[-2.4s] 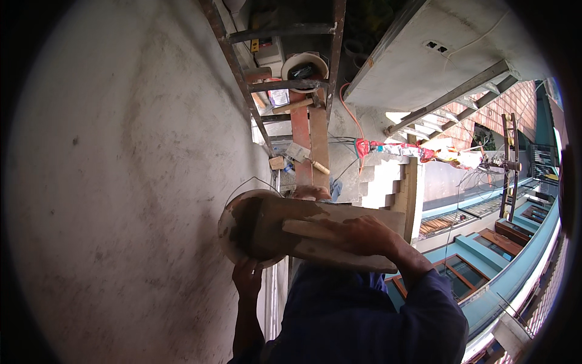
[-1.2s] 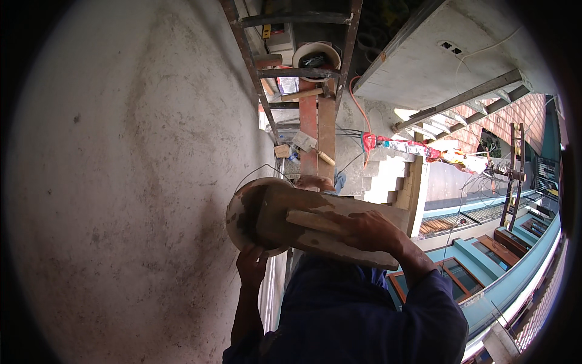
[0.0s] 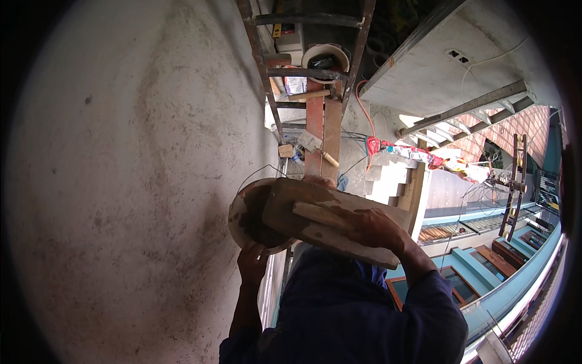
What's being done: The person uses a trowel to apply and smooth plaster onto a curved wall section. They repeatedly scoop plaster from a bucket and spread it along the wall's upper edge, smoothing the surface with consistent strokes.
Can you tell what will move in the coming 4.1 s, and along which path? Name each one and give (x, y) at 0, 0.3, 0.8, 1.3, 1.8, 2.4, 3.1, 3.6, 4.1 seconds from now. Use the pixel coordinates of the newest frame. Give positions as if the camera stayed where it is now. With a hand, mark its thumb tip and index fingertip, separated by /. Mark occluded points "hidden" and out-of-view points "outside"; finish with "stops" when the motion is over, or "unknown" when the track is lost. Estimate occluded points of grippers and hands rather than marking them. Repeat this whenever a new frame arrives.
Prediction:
white plaster bucket: (260, 217) (262, 216) (268, 219) (267, 221) (280, 213) (298, 210) (297, 206) (289, 215) (287, 224)
large rectangular plastering float: (335, 221) (336, 216) (340, 207) (313, 107) (341, 180) (352, 177) (342, 167) (325, 173) (316, 182)
left hand: (267, 251)/(263, 249) (268, 250)/(265, 248) (270, 254)/(266, 251) (269, 257)/(266, 253) (276, 254)/(274, 249) (289, 251)/(288, 246) (290, 245)/(288, 238) (288, 255)/(284, 244) (281, 222)/(287, 219)
right hand: (346, 235)/(334, 207) (347, 224)/(336, 202) (345, 211)/(337, 182) (320, 108)/(320, 81) (326, 179)/(331, 180) (330, 188)/(332, 184) (330, 194)/(323, 185) (316, 202)/(308, 196) (311, 213)/(301, 207)

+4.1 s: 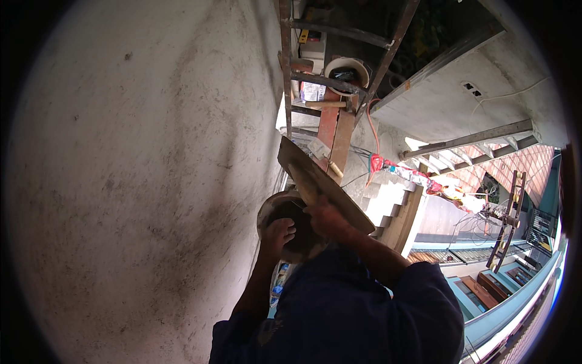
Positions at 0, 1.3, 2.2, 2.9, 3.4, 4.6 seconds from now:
white plaster bucket: (289, 225) (274, 202) (279, 224) (312, 167) (337, 134) (333, 136)
large rectangular plastering float: (323, 189) (364, 195) (377, 233) (383, 220) (384, 216) (335, 123)
left hand: (285, 222)/(290, 221) (265, 213)/(264, 217) (271, 228)/(271, 233) (304, 167)/(304, 170) (338, 142)/(335, 140) (293, 218)/(289, 219)
right hand: (314, 218)/(305, 211) (351, 209)/(350, 195) (378, 225)/(378, 218) (382, 220)/(383, 212) (384, 222)/(383, 215) (347, 141)/(346, 128)

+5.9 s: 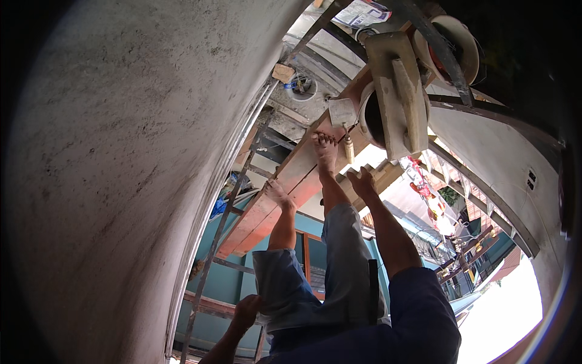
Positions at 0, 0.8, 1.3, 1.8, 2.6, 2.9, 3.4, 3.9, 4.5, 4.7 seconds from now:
metal trowel with wooden handle: (344, 121) (343, 119) (344, 118) (343, 118) (341, 117) (342, 117) (347, 118) (351, 114) (355, 108) (359, 105)
left hand: (260, 302)/(262, 300) (243, 260)/(243, 260) (245, 263)/(245, 264) (247, 255)/(245, 255) (299, 166)/(284, 159) (298, 167)/(290, 160) (232, 258)/(223, 264) (228, 261)/(225, 275) (244, 262)/(242, 273) (251, 261)/(248, 269)
right hand: (348, 173)/(362, 166) (345, 139)/(364, 128) (347, 133)/(364, 124) (351, 134)/(365, 125) (349, 134)/(366, 124) (352, 132)/(364, 123) (357, 130)/(366, 120) (361, 124)/(373, 117) (365, 116)/(378, 108) (363, 105)/(373, 95)

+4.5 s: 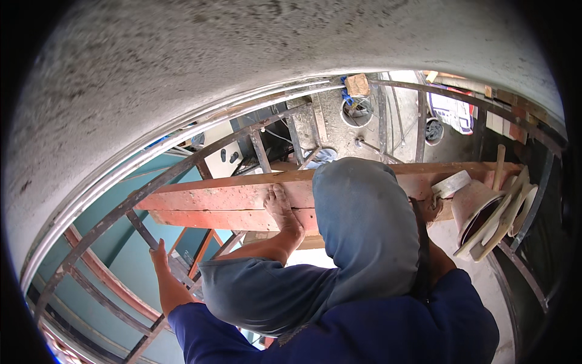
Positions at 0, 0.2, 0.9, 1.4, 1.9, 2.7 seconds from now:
left hand: (162, 238)/(149, 246) (170, 240)/(159, 247) (169, 243)/(162, 249) (168, 246)/(160, 252) (170, 248)/(159, 251) (170, 240)/(166, 243)
right hand: (431, 195)/(442, 197) (441, 186)/(455, 186) unknown

